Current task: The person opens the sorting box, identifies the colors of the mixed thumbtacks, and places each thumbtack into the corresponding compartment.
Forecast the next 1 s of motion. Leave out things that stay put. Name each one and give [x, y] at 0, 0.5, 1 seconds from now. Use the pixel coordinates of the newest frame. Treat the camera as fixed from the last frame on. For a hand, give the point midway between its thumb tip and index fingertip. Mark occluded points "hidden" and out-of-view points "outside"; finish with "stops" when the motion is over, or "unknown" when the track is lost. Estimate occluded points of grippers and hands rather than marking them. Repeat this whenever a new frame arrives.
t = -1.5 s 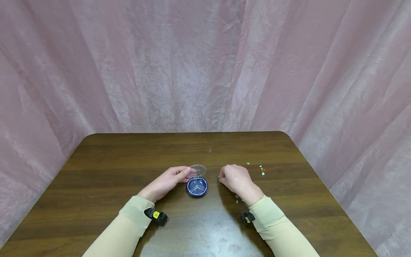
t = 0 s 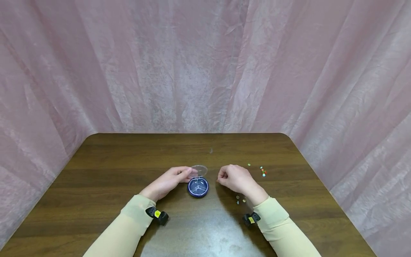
red thumbtack: [217, 181] [218, 158] [210, 166]
right hand: [218, 180] [216, 161] [210, 167]

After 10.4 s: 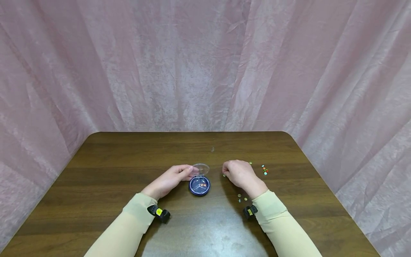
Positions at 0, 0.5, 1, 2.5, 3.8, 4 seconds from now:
green thumbtack: [223, 175] [225, 176] [219, 168] [206, 167] [201, 188] [201, 189]
right hand: [223, 174] [225, 174] [220, 168] [205, 167] [201, 187] [201, 188]

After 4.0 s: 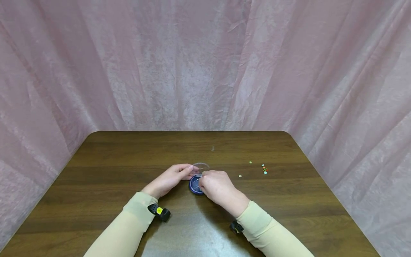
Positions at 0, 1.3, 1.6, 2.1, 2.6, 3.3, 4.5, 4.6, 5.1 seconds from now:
pale blue thumbtack: [239, 194] [239, 194] [239, 194] [238, 193] [238, 193] [217, 167] [202, 174] [201, 176] [197, 181]
right hand: [202, 187] [241, 192] [241, 193] [241, 192] [240, 191] [217, 169] [202, 175] [201, 176] [197, 179]

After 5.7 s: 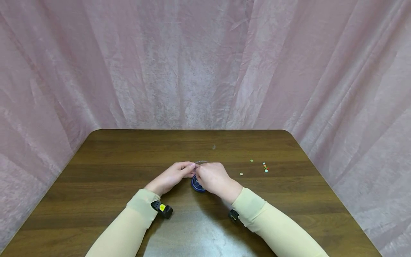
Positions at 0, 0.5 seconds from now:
right hand: [198, 177] [210, 172]

